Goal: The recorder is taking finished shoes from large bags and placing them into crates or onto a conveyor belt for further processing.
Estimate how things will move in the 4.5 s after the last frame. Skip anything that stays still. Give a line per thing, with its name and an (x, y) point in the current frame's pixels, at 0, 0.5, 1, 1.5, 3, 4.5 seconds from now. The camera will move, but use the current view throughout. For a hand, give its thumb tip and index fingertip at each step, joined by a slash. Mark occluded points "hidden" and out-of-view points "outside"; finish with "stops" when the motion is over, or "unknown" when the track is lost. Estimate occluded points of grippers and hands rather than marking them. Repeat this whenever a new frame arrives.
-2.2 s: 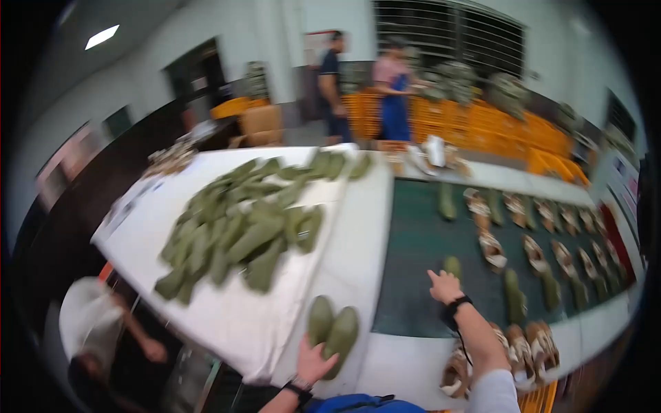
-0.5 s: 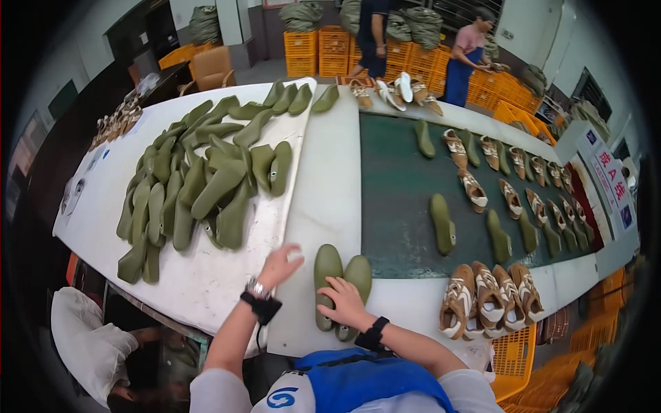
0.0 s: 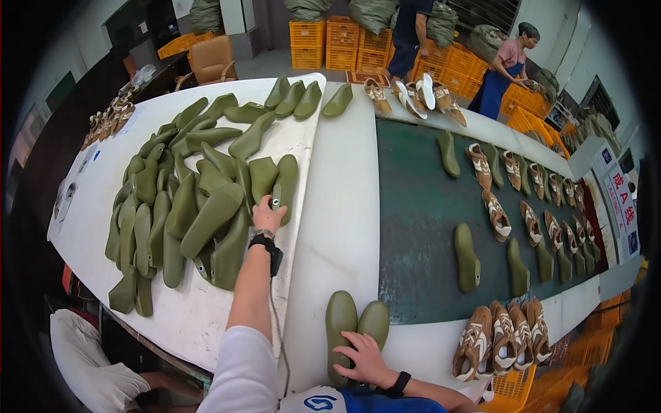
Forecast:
green shoe last: (346, 329) (347, 328) (347, 343) (350, 346) (348, 329) (345, 333)
green shoe last: (380, 348) (383, 343) (389, 362) (385, 368) (378, 323) (378, 335)
green shoe last: (262, 180) (254, 272) (287, 354) (301, 273) (340, 148) (340, 148)
green shoe last: hidden hidden hidden hidden (212, 217) (306, 303)
left hand: (284, 208)/(269, 197) (237, 279)/(228, 264) (254, 301)/(252, 300) (258, 229)/(260, 229) (280, 196)/(271, 166) (289, 319)/(301, 318)

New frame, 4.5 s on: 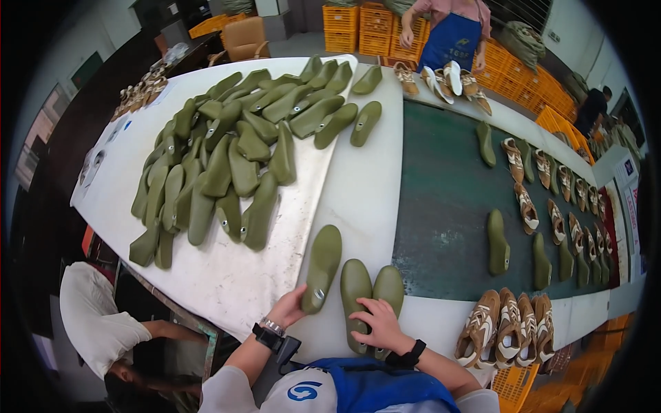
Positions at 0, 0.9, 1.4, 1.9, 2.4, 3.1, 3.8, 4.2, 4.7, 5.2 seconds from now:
green shoe last: (356, 297) (358, 304) (369, 307) (370, 304) (370, 304) (370, 304) (370, 304) (377, 301) (356, 292) (360, 299)
green shoe last: (387, 299) (396, 302) (381, 299) (382, 303) (381, 315) (381, 315) (381, 315) (381, 315) (381, 315) (390, 310)
green shoe last: (322, 267) (322, 294) (322, 294) (330, 291) stops
green shoe last: (229, 215) (238, 219) (289, 291) (293, 290) stops
brown and white sneaker upper: (508, 324) (508, 324) (508, 324) (508, 324) (529, 323) (466, 308) (457, 308) (500, 246) (501, 204) (509, 211)
left hand: (304, 282)/(316, 283) (253, 191)/(239, 179) (289, 316)/(273, 293) (337, 315)/(332, 290) (437, 346)/(449, 325) (436, 325)/(430, 286) (417, 300)/(415, 286) (403, 327)/(407, 303) (361, 334)/(366, 320) (360, 311)/(353, 292)
right hand: (355, 333)/(354, 318) (361, 335)/(361, 320) (353, 327)/(357, 308) (392, 347)/(400, 320) (522, 350)/(523, 338) (430, 366)/(442, 353) (426, 355)/(436, 336) (489, 266)/(491, 256) (491, 229)/(494, 218) (381, 328)/(383, 300)

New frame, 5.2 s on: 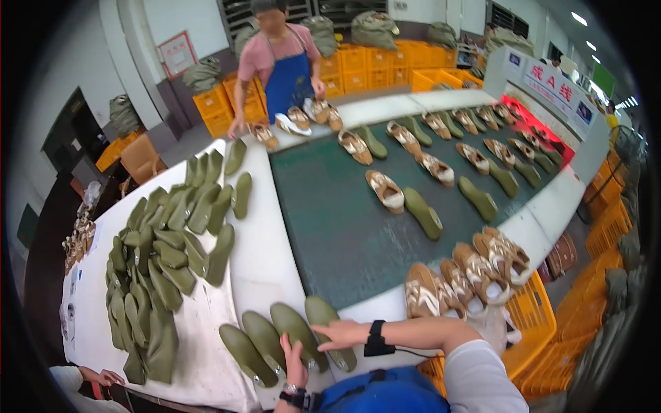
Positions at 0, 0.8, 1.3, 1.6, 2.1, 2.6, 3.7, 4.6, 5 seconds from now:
green shoe last: (297, 336) (310, 330) (312, 331) (311, 329) (310, 337) stops
green shoe last: (329, 331) (360, 238) (372, 238) stops
brown and white sneaker upper: (421, 292) (421, 292) (421, 292) (417, 301) (402, 291) (365, 320) (337, 358) (327, 280) (340, 209)
left hand: (297, 344)/(289, 332) (329, 351)/(315, 333) (332, 350)/(316, 333) (330, 348)/(315, 329) (343, 338)/(335, 319) (342, 336)/(345, 324) (333, 350)/(336, 340) (320, 307)/(315, 282) (317, 359)/(303, 341)
right hand: (320, 349)/(313, 326) (363, 248)/(363, 236) (385, 291)/(388, 285) (413, 341)/(416, 326) (413, 306)/(417, 298) (377, 333)/(380, 318) (347, 357)/(336, 334) (344, 319)/(343, 306) (350, 232)/(348, 223)

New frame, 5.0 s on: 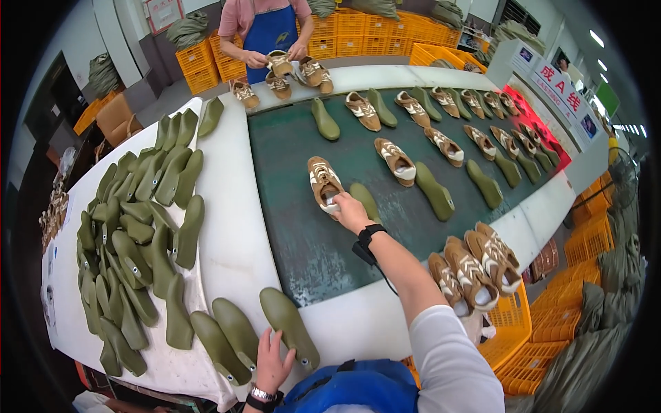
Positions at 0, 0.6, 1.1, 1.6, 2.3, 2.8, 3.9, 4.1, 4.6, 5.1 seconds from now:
green shoe last: (289, 327) (294, 327) (311, 300) (298, 238) (322, 233) stops
green shoe last: (238, 330) (238, 330) (239, 329) (243, 330) (252, 330) stops
green shoe last: (219, 347) (219, 347) (219, 347) (211, 334) (229, 347) stops
brown and white sneaker upper: (326, 186) (346, 178) stops
brown and white sneaker upper: (447, 283) (447, 283) (447, 283) (447, 283) (405, 319) (347, 369) (322, 376) (323, 384) outside outside
left hand: (293, 352)/(279, 333) (302, 346)/(280, 320) (259, 344)/(248, 328) (248, 347)/(225, 336) (298, 353)/(289, 330) (330, 352)/(329, 334) (304, 337)/(304, 327) (297, 348)/(302, 334) (286, 366)/(290, 358) (287, 392)/(300, 381)
right hand: (334, 212)/(333, 202) (312, 349)/(301, 322) (323, 298)/(324, 277) (306, 262)/(315, 252) (387, 343)/(393, 332) (343, 358)/(342, 344) (313, 333)/(315, 317) (322, 342)/(313, 334) (321, 374)/(317, 365) (333, 387)/(328, 377)

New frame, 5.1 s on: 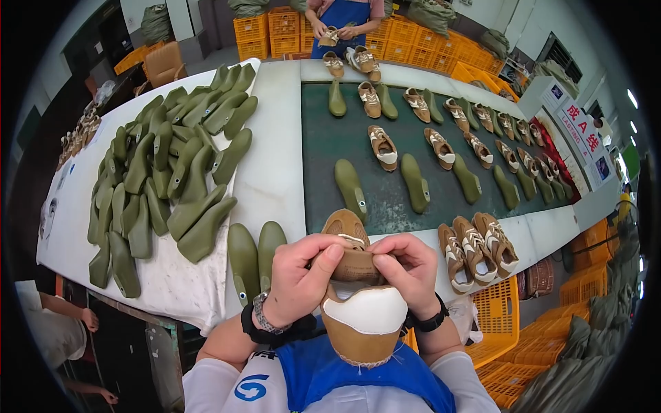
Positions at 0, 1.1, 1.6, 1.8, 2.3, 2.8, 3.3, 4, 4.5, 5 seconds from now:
green shoe last: (272, 254) (273, 257) (263, 266) (270, 264) (270, 260) (266, 265) (281, 261) hidden hidden hidden
green shoe last: (244, 263) (242, 253) (232, 258) (238, 258) (241, 258) (241, 260) (251, 248) hidden hidden hidden
brown and white sneaker upper: (356, 284) (329, 133) (378, 146) stops
stack of brown and white sneaker uppers: (477, 251) (477, 251) (473, 243) (477, 250) (467, 255) (454, 254) (426, 264) (448, 263) stops
left hand: (336, 247)/(346, 246) (279, 288)/(272, 262) (257, 283)/(251, 259) (263, 279)/(258, 255) (268, 284)/(253, 258) (262, 288)/(241, 272) (272, 279)/(262, 260) (372, 340)/(389, 331) (436, 372)/(449, 365) (457, 352)/(467, 345)
right hand: (374, 259)/(372, 248) (327, 167)/(326, 159) (478, 246)/(479, 238) (501, 265)/(508, 255) (511, 256)/(518, 252) (486, 257)/(493, 245) (463, 268)/(472, 262) outside unknown

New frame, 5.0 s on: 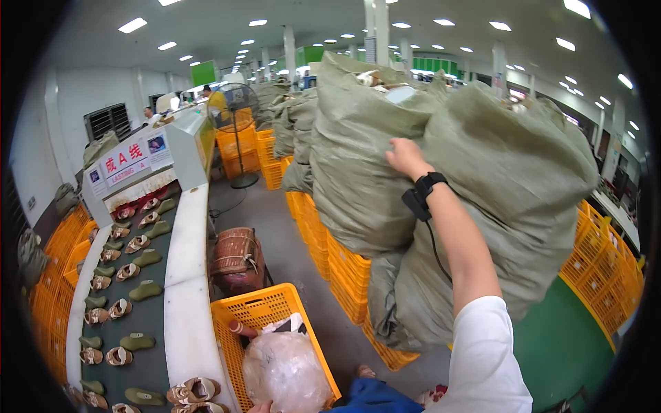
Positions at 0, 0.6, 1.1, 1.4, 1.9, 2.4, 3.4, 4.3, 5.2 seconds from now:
bundle of brown and white sneaker uppers: (384, 86) (384, 86) (384, 86) (384, 86) (382, 90) (384, 91) (377, 89) (385, 81) (343, 146)
left hand: outside/(271, 402) (304, 340)/(296, 328) (355, 136)/(357, 122) (355, 112)/(347, 113) (377, 77)/(368, 72) (376, 89)/(373, 87) (366, 101)/(376, 92) (374, 93)/(387, 85) (271, 155)/(267, 143)
right hand: (390, 152)/(391, 146) (371, 110)/(372, 102) (359, 143)/(359, 129) (362, 133)/(365, 131) (405, 112)/(424, 127) (426, 110)/(425, 123) (422, 106)/(418, 110) (409, 110)/(413, 106) (402, 128)/(397, 130)

